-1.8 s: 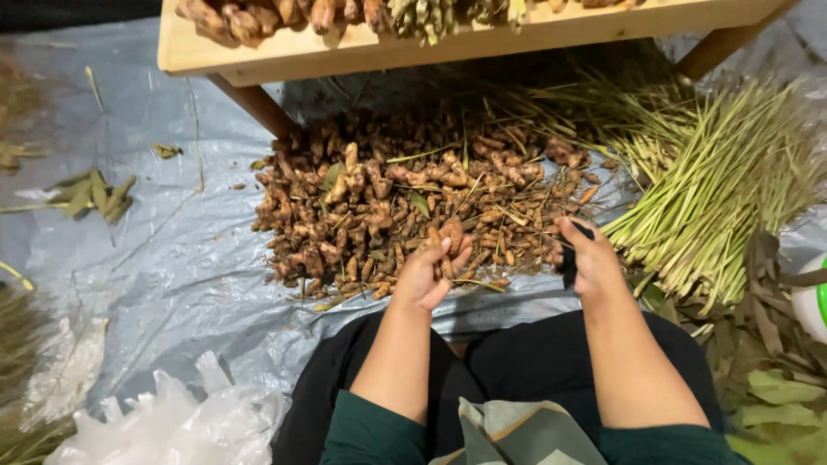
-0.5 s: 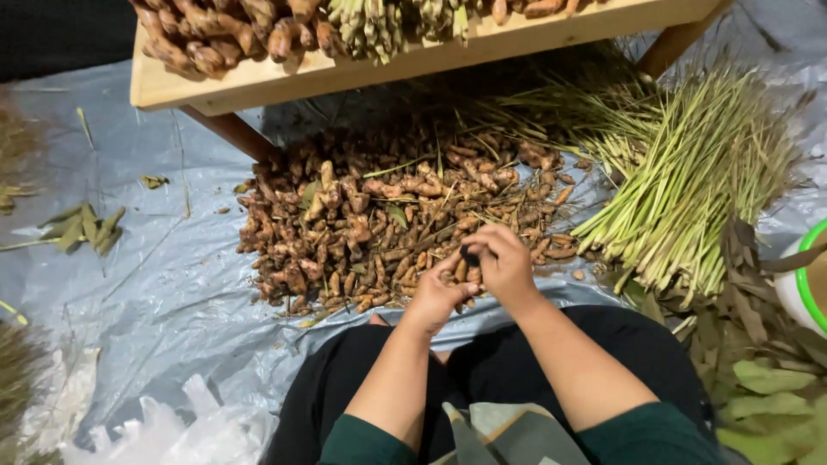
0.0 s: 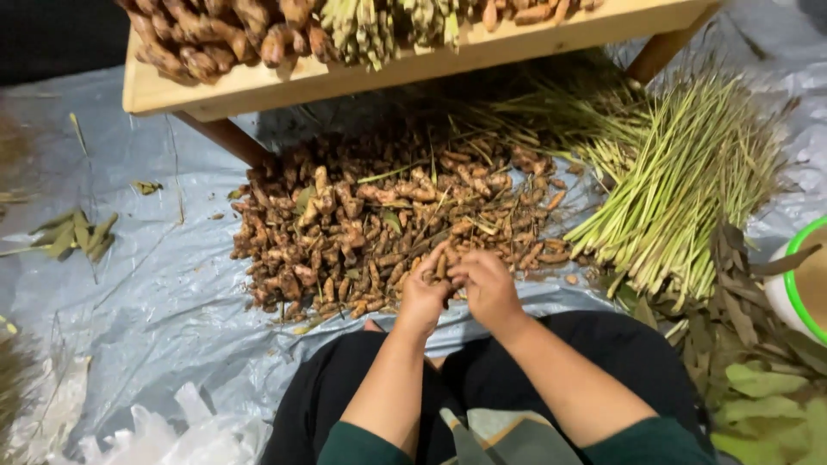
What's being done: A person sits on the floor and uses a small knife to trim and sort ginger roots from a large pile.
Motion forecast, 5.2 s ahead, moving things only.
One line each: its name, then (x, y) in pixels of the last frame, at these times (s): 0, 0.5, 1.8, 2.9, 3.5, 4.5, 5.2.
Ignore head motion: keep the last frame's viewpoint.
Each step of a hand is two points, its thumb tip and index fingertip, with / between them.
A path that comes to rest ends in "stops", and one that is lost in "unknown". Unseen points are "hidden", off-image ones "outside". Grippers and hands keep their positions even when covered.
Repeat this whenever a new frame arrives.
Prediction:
black cloth: (464, 255) (462, 253) (470, 255) (464, 267) (466, 260) (490, 251) (487, 232)
left hand: (459, 276)/(445, 242) (472, 285)/(458, 248) (462, 266)/(454, 245) (457, 270)/(448, 254) (460, 269)/(446, 246) (445, 262)/(440, 242) (456, 267)/(448, 262)
right hand: (465, 267)/(450, 274) (473, 240)/(458, 248) (457, 251)/(457, 247) (457, 266)/(457, 264) (458, 252)/(460, 251) (497, 220)/(491, 223) (499, 235)/(487, 223)

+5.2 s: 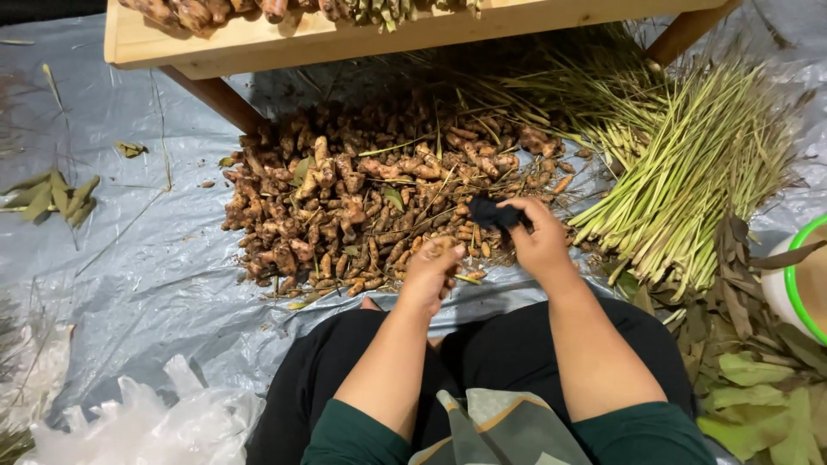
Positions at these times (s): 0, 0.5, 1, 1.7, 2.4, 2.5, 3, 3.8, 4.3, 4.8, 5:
black cloth: (494, 214) (491, 237) (454, 260) (481, 251) (466, 261) (478, 249) (487, 233) (458, 239) (444, 257) (459, 239) (444, 259)
handful of small ginger roots: (442, 251) (451, 260) (415, 255) (451, 263) (417, 251) (418, 242) (434, 255) (451, 266) (433, 251) (452, 261) (439, 250)
left hand: (459, 250)/(451, 244) (473, 264)/(461, 257) (448, 251)/(431, 252) (481, 279)/(462, 264) (450, 252)/(434, 247) (433, 239)/(421, 239) (438, 240)/(435, 234) (448, 248)/(447, 240) (431, 238)/(430, 230) (453, 251)/(452, 241) (438, 242)/(438, 233)
right hand: (506, 219)/(495, 205) (509, 221)/(505, 220) (455, 259)/(455, 246) (492, 224)/(498, 233) (455, 263)/(461, 249) (463, 249)/(472, 233) (503, 208)/(475, 207) (460, 236)/(449, 227) (455, 263)/(440, 260) (468, 233)/(450, 232) (457, 254)/(438, 252)

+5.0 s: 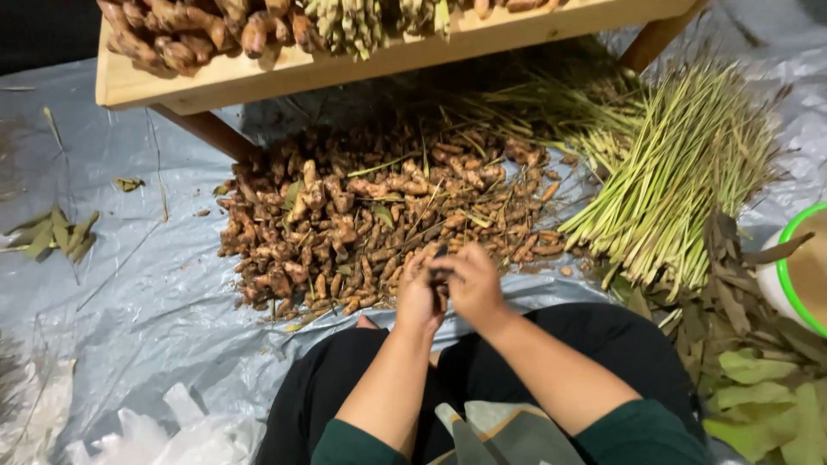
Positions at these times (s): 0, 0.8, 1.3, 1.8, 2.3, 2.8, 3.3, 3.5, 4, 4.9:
black cloth: (438, 271) (451, 265) (445, 271) (471, 239) (471, 243) (455, 276) (472, 293) (477, 296) (489, 302) (531, 203)
handful of small ginger roots: (433, 262) (429, 257) (427, 255) (447, 261) (448, 270) (431, 256) (439, 260) (442, 260) (458, 273) (442, 259)
left hand: (431, 254)/(431, 246) (432, 244)/(428, 235) (427, 248)/(426, 243) (443, 259)/(444, 250) (450, 262)/(450, 255) (437, 252)/(425, 245) (453, 256)/(441, 244) (454, 260)/(451, 253) (464, 291)/(464, 274) (437, 246)/(435, 234)
right hand: (450, 266)/(432, 264) (446, 260)/(438, 261) (436, 268)/(433, 260) (463, 228)/(460, 219) (472, 230)/(460, 226) (456, 244)/(443, 240) (464, 240)/(458, 239) (466, 240)/(453, 219) (463, 254)/(459, 261) (526, 158)/(536, 161)

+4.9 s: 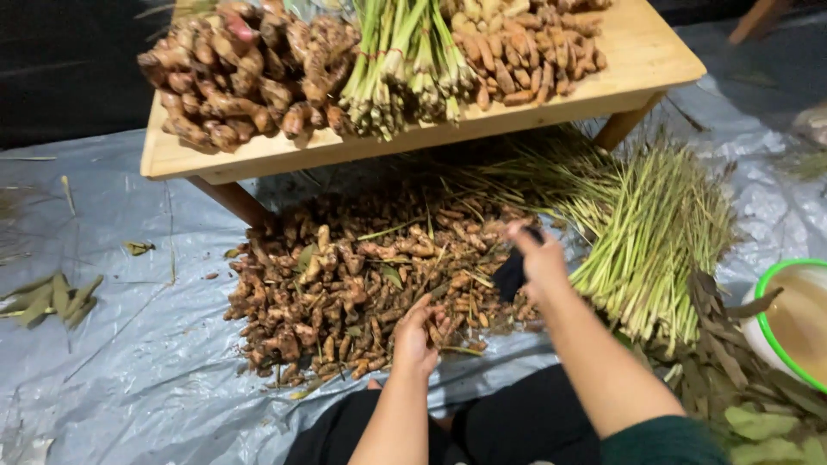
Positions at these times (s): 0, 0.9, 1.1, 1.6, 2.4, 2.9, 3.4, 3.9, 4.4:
black cloth: (513, 269) (497, 308) (464, 339) (453, 325) (462, 323) (448, 322) (451, 311) (428, 348) (442, 327)
handful of small ginger roots: (433, 323) (432, 311) (434, 315) (446, 342) (441, 322) (437, 323) (447, 333) (420, 313) (422, 314)
left hand: (427, 309)/(426, 298) (431, 304)/(427, 289) (438, 311)/(434, 298) (440, 323)/(438, 304) (433, 314)/(431, 299) (432, 325)/(427, 307) (443, 321)/(438, 305) (415, 312)/(409, 301) (425, 314)/(425, 299)
right hand: (506, 230)/(515, 231) (503, 294)/(498, 286) (456, 341)/(451, 325) (450, 319)/(443, 314) (457, 305)/(459, 301) (464, 327)/(439, 317) (464, 301)/(438, 299) (454, 349)/(425, 340) (440, 326)/(433, 320)

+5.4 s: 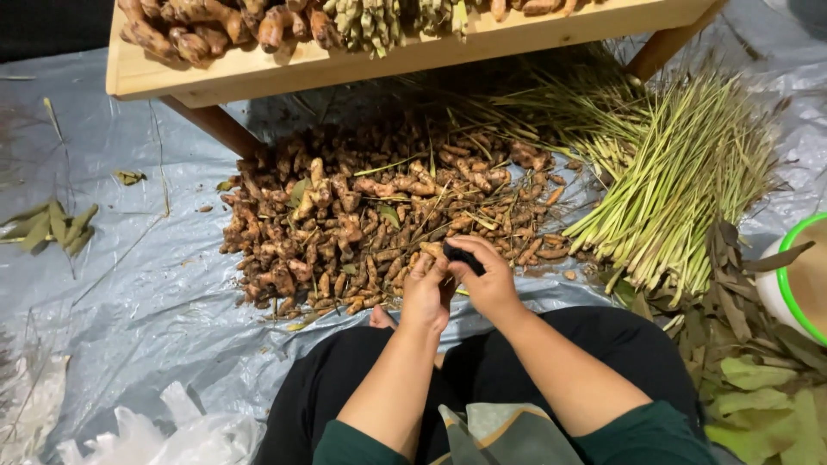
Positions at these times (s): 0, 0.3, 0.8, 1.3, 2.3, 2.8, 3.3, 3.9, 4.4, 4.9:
black cloth: (463, 257) (470, 259) (447, 274) (457, 275) (460, 266) (441, 281) (466, 261) (450, 271) (473, 251) (480, 239)
handful of small ginger roots: (433, 257) (435, 256) (433, 255) (451, 268) (450, 261) (431, 248) (440, 242) (435, 242) (440, 241) (454, 247)
left hand: (442, 255)/(440, 249) (433, 248)/(432, 243) (428, 249)/(432, 253) (448, 254)/(459, 254) (447, 254)/(449, 245) (424, 246)/(427, 238) (441, 242)/(438, 232) (431, 241)/(431, 233) (440, 241)/(436, 230) (452, 247)/(447, 235)
right hand: (447, 261)/(448, 244) (460, 255)/(458, 240) (470, 276)/(446, 275) (472, 251)/(447, 255) (462, 256)/(452, 258) (458, 273)/(441, 277) (461, 245)/(463, 242) (451, 268)/(446, 262) (476, 234)/(477, 224) (473, 230)/(470, 218)

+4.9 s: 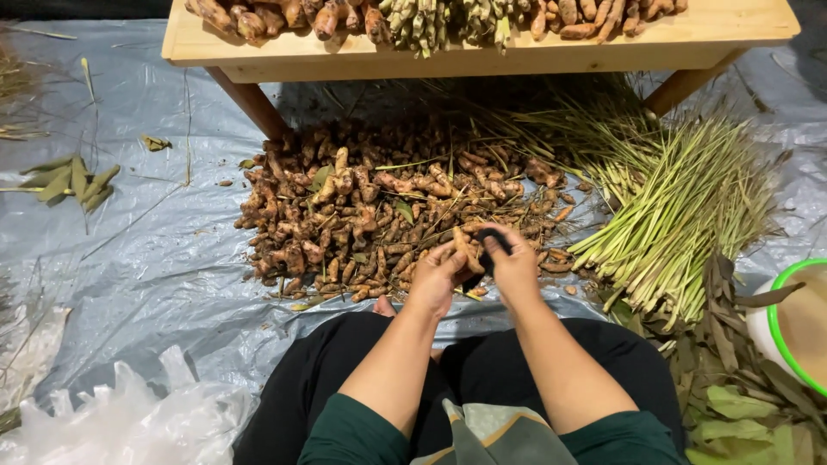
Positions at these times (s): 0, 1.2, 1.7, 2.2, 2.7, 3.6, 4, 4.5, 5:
black cloth: (492, 245) (481, 258) (488, 247) (469, 275) (471, 288) (471, 264) (486, 262) (476, 275) (494, 262)
handful of small ginger roots: (465, 251) (469, 268) (472, 265) (457, 247) (442, 243) (458, 248) (465, 275) (448, 252) (441, 248)
left hand: (463, 251)/(460, 239) (470, 257)/(470, 249) (478, 258)/(475, 250) (454, 251)/(454, 244) (429, 238)/(429, 232) (459, 255)/(457, 246) (464, 264)/(466, 256) (445, 251)/(446, 243) (440, 244)/(433, 243)
right hand: (486, 236)/(484, 224) (483, 254)/(470, 248) (485, 242)/(476, 238) (474, 272)/(461, 268) (480, 278)/(462, 270) (490, 268)/(467, 259) (499, 248)/(478, 246) (492, 273)/(464, 262) (497, 247)/(489, 241)

